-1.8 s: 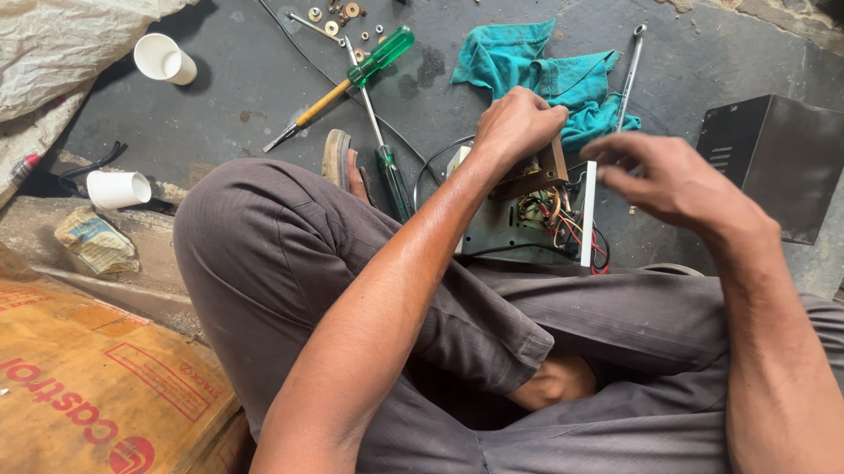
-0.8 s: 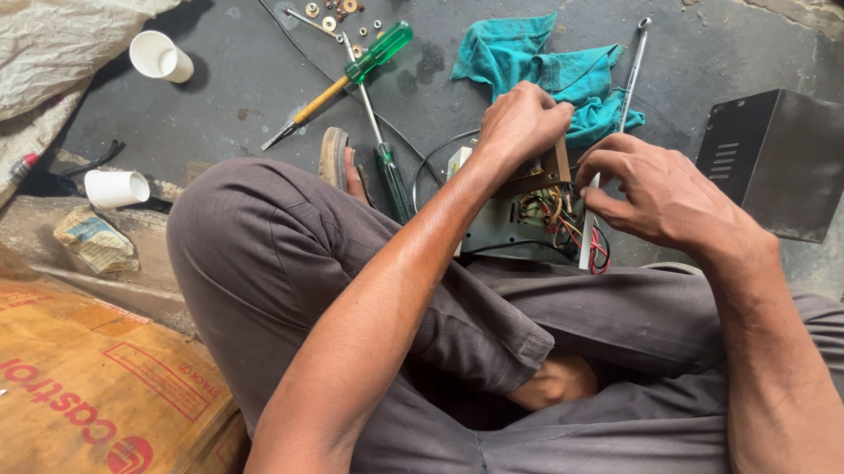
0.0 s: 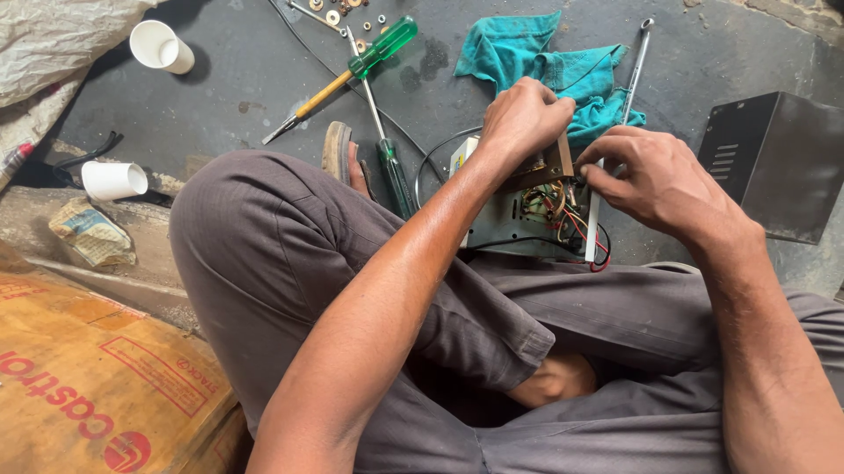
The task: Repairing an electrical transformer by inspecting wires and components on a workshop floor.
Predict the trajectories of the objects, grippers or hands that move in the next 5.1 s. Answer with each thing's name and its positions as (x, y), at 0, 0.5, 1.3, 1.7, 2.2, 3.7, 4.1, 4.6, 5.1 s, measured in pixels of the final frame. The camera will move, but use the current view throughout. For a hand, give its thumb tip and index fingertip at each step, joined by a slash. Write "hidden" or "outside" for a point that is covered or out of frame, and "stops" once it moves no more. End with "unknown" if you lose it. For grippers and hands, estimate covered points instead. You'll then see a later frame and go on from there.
right hand: (586, 172)/(585, 158) (597, 163)/(584, 155) (601, 160)/(596, 151) (606, 185)/(604, 160) (602, 184)/(602, 163) (565, 282)/(558, 223) (558, 275)/(561, 203) (549, 278)/(556, 203) (548, 276)/(558, 201)

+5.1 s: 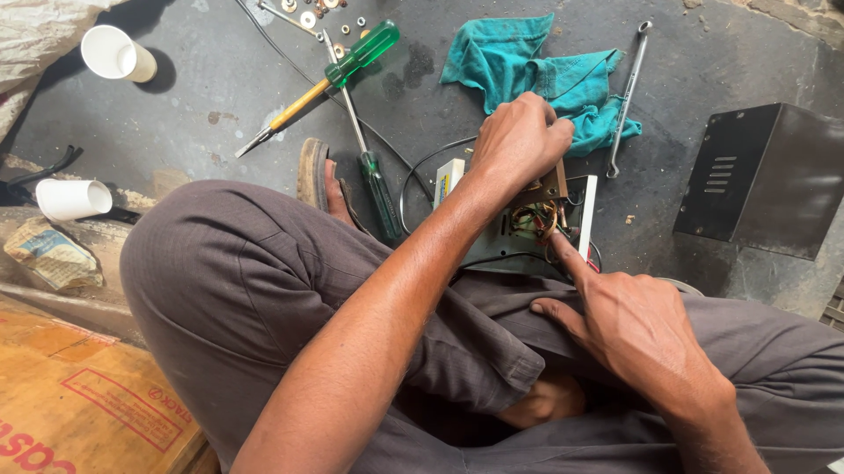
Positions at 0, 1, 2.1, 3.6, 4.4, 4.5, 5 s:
open metal chassis with wiring: (520, 229) (520, 227) (522, 221) (523, 221) (528, 223) (527, 220) (540, 215)
brown transformer coil: (535, 175) (536, 171) (534, 164) (535, 164) (535, 160) stops
left hand: (562, 126)/(548, 127) (563, 122)/(547, 122) (556, 120)/(535, 114) (556, 121)/(537, 115) (562, 94)/(540, 112) (561, 86)/(540, 116) (574, 104)/(531, 97)
right hand: (543, 306)/(554, 224) (541, 304)/(560, 239) (555, 294)/(565, 224) (554, 292)/(565, 225) (589, 233)/(607, 207) (595, 226)/(607, 203) (622, 203)/(622, 184)

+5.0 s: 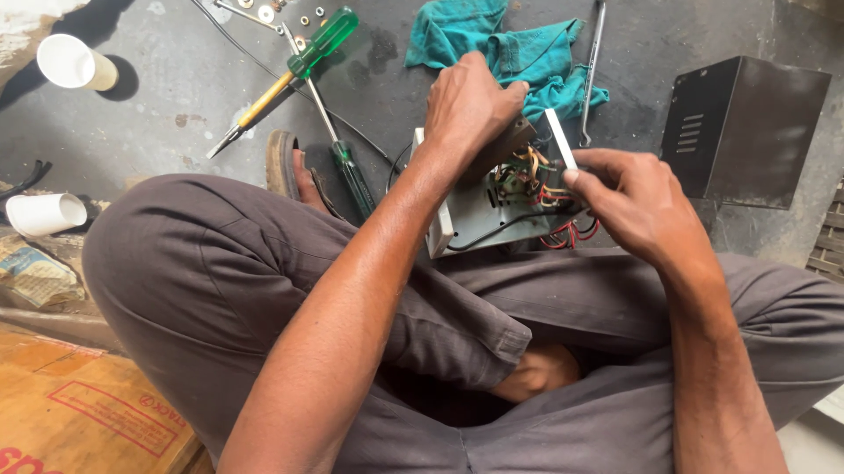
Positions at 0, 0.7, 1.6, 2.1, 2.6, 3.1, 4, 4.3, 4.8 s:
open metal chassis with wiring: (501, 195) (508, 188) (510, 180) (506, 177) (505, 177) (506, 178) (505, 172) (507, 167) (518, 155)
brown transformer coil: (496, 137) (498, 126) (495, 118) (493, 113) (495, 112) (497, 112) (493, 107) (492, 106) (488, 116)
left hand: (522, 83)/(482, 82) (540, 94)/(527, 71) (560, 134)/(534, 89) (553, 122)/(534, 99) (545, 129)/(535, 113) (531, 125)/(528, 124) (538, 125)/(528, 120) (534, 124)/(531, 120) (549, 115)/(542, 113)
right hand: (573, 173)/(574, 156) (579, 136)/(574, 130) (581, 126)/(575, 121) (578, 126)/(573, 120) (572, 132)/(575, 114) (568, 144)/(570, 133) (556, 159)/(557, 143) (559, 153)/(563, 140) (567, 143)/(567, 129)

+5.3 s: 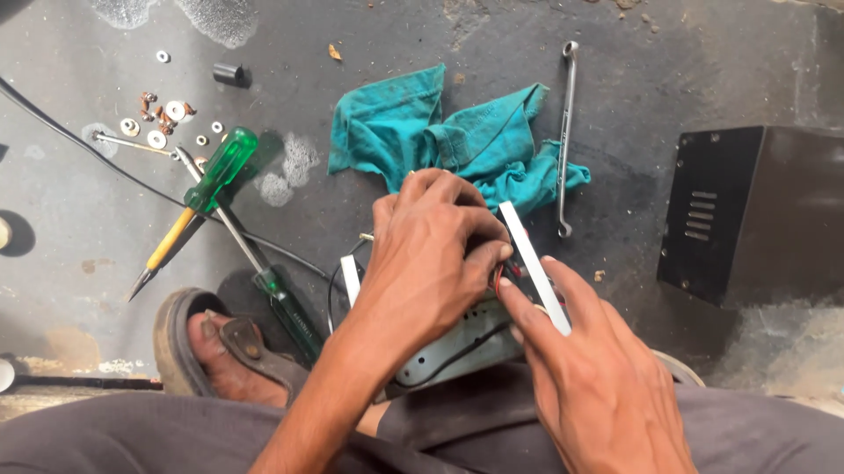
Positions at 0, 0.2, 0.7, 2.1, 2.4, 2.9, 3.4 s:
open metal chassis with wiring: (455, 327) (457, 315) (450, 315) (451, 301) (451, 300) (449, 306) (451, 309)
brown transformer coil: (429, 240) (428, 230) (422, 220) stops
left hand: (503, 251)/(501, 240) (493, 248)/(492, 239) (480, 289)/(470, 291) (473, 252)/(475, 252) (479, 260)/(488, 251) (478, 304)/(480, 297) (507, 339)/(515, 337)
right hand: (528, 338)/(506, 283) (533, 345)/(503, 283) (531, 356)/(502, 308) (510, 267)/(510, 242) (508, 272)/(509, 242) (515, 288)/(504, 267) (520, 302)/(520, 294)

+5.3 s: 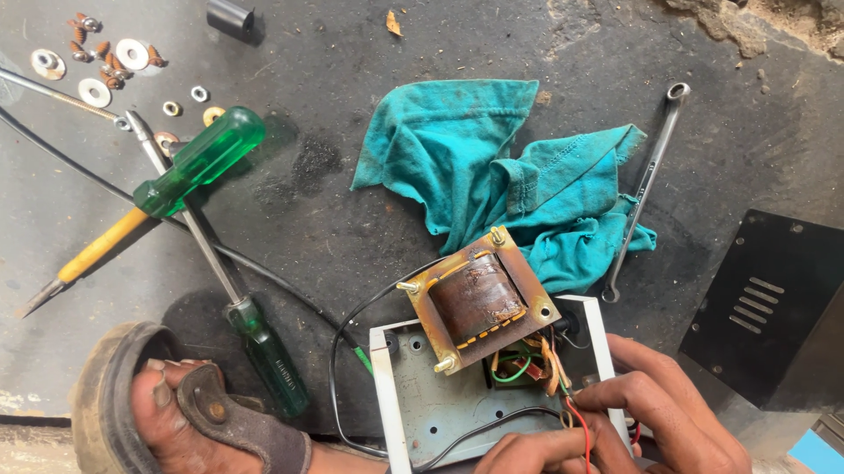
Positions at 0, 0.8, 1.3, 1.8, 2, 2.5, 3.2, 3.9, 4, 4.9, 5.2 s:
open metal chassis with wiring: (491, 392) (493, 391) (515, 382) (533, 374) (529, 371) (516, 362) (521, 362) (522, 362) (522, 361) (523, 361) (518, 354)
left hand: (582, 471)/(579, 440) (552, 412)/(545, 375) (581, 397)/(595, 381) (606, 362)/(604, 345) (609, 369)/(604, 350) (604, 368)/(596, 352) (591, 357)/(597, 335) (608, 358)/(605, 343) (616, 360)/(610, 345) (586, 350)/(599, 329) (580, 349)/(602, 325)
right hand: (582, 407)/(589, 401) (587, 410)/(623, 320) (611, 398)/(639, 319) (631, 390)/(641, 316) (628, 387)/(639, 317) (622, 369)/(627, 338) (621, 371)/(632, 335) (621, 366)/(634, 333) (622, 360)/(634, 330) (600, 364)/(632, 327) (590, 352)/(622, 314)

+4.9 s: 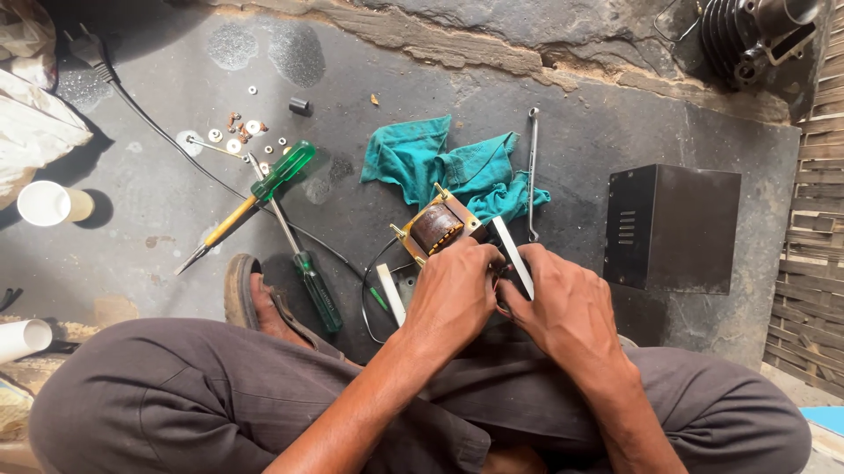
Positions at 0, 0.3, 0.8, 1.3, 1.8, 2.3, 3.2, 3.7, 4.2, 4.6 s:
open metal chassis with wiring: (456, 294) (455, 294) (456, 294) (455, 293) (456, 291) (459, 290) (477, 296) (475, 294) (474, 288) (479, 288)
left hand: (488, 270)/(498, 259) (487, 273)/(502, 259) (497, 272)/(494, 259) (501, 273)/(501, 259) (503, 276)/(502, 257) (473, 238)/(481, 218) (337, 92)/(314, 65) (221, 101)/(219, 96) (201, 113)/(210, 112) (189, 101)/(191, 93)
right hand: (504, 283)/(521, 257) (499, 279)/(519, 255) (496, 273)/(520, 257) (497, 274)/(525, 266) (502, 270)/(521, 258) (500, 279)/(518, 244) (538, 227)/(544, 200) stops

